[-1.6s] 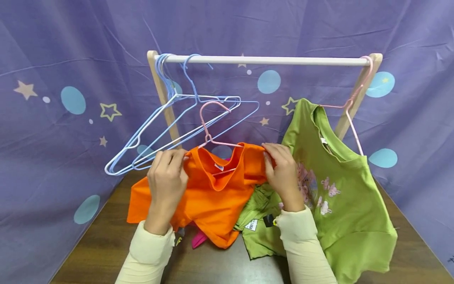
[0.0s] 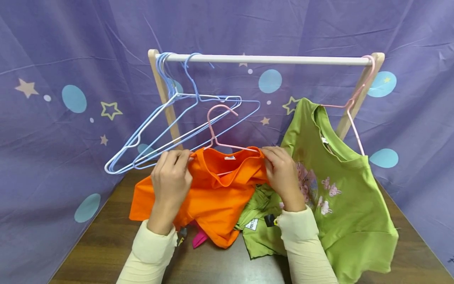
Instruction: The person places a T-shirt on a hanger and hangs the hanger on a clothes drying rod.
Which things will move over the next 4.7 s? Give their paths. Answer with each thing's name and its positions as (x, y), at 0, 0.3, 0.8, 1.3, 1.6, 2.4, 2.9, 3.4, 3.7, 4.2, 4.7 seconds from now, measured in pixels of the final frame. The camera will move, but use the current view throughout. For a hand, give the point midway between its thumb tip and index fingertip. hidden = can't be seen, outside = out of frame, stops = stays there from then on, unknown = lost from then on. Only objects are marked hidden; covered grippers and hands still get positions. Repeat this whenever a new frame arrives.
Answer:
orange T-shirt: (213, 197) (215, 197) (215, 195) (213, 191) (211, 190) (208, 189) (207, 189) (208, 187) (208, 187) (209, 191) (212, 195)
pink wire hanger: (214, 138) (217, 135) (223, 130) (230, 124) (231, 124) (234, 120) (238, 124) (245, 121) (248, 120) (247, 122) (231, 130)
left hand: (181, 153) (187, 153) (183, 155) (171, 157) (165, 158) (151, 158) (150, 153) (152, 154) (148, 159) (148, 169) (175, 162)
right hand: (258, 152) (264, 152) (268, 149) (273, 145) (273, 145) (273, 144) (262, 149) (274, 149) (277, 147) (277, 146) (267, 148)

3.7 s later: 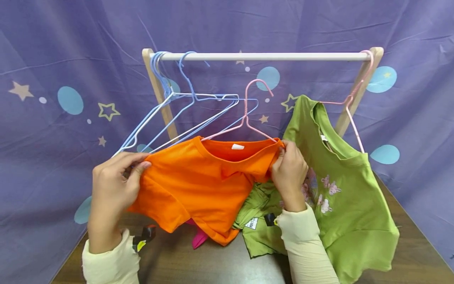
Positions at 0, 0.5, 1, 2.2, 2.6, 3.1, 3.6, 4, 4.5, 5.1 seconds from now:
orange T-shirt: (206, 188) (207, 192) (210, 195) (205, 192) (204, 190) (203, 191) (208, 194) (209, 194) (213, 193) (215, 195)
pink wire hanger: (245, 119) (244, 121) (228, 129) (206, 126) (200, 127) (200, 126) (215, 131) (220, 129) (228, 125) (226, 131)
left hand: (145, 160) (145, 170) (172, 163) (156, 156) (150, 155) (150, 155) (163, 157) (166, 159) (171, 159) (173, 160)
right hand: (276, 145) (275, 144) (265, 147) (269, 141) (277, 140) (277, 139) (262, 144) (265, 146) stops

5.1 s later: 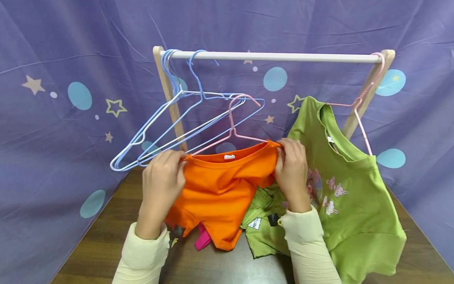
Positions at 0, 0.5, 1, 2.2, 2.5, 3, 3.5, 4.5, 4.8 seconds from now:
orange T-shirt: (221, 193) (220, 192) (218, 192) (220, 190) (222, 188) (229, 188) (242, 184) (300, 182) (309, 183)
pink wire hanger: (233, 130) (229, 128) (229, 125) (230, 118) (232, 113) (242, 104) (258, 93) (327, 81) (342, 80)
left hand: (180, 158) (180, 158) (183, 159) (195, 161) (196, 160) (149, 145) (139, 141) (150, 146) (150, 147)
right hand: (274, 144) (267, 141) (228, 137) (219, 122) (222, 119) (233, 112) (249, 103) (313, 95) (327, 92)

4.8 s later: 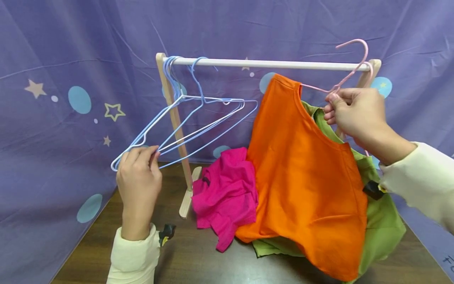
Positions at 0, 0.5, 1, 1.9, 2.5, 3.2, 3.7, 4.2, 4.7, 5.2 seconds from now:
orange T-shirt: (306, 181) (311, 181) (313, 186) (313, 190) (310, 183) stops
pink wire hanger: (336, 88) (343, 88) (340, 95) (335, 102) (331, 104) stops
blue wire hanger: (202, 117) (201, 117) (201, 117) (201, 114) (207, 112) (213, 124) (213, 135) (212, 142) (210, 145) (209, 152)
left hand: (151, 149) (148, 149) (149, 150) (157, 154) (169, 156) (161, 164) (159, 171) (160, 175) (158, 179) (154, 182)
right hand: (321, 98) (328, 98) (326, 107) (331, 118) (313, 116) (251, 140) (235, 162) (218, 173) (213, 175) (217, 177)

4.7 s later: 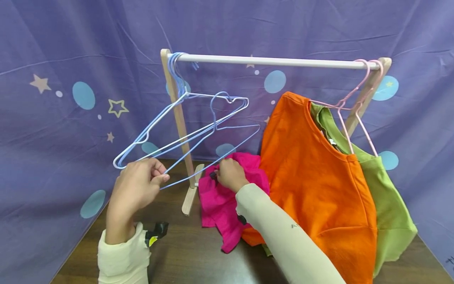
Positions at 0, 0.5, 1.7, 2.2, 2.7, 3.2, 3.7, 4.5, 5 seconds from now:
blue wire hanger: (214, 143) (212, 150) (199, 145) (197, 145) (199, 150) (203, 155) (197, 153) (200, 153) (202, 151)
left hand: (161, 176) (157, 180) (145, 178) (141, 180) (139, 185) (143, 186) (138, 187) (142, 187) (145, 186)
right hand: (215, 173) (219, 175) (233, 156) (243, 148) (249, 144) (251, 143) (249, 140) (247, 138) (245, 136)

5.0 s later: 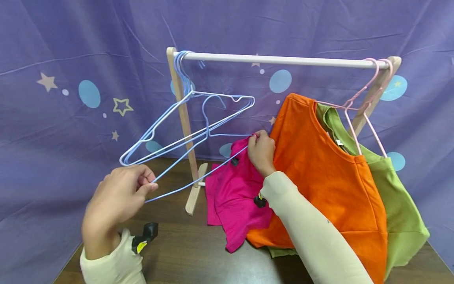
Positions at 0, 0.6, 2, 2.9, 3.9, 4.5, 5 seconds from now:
left hand: (150, 185) (146, 184) (144, 183) (147, 183) (139, 182) (141, 181) (147, 182)
right hand: (249, 136) (247, 134) (237, 138) (227, 146) (240, 136) (244, 146) (234, 154)

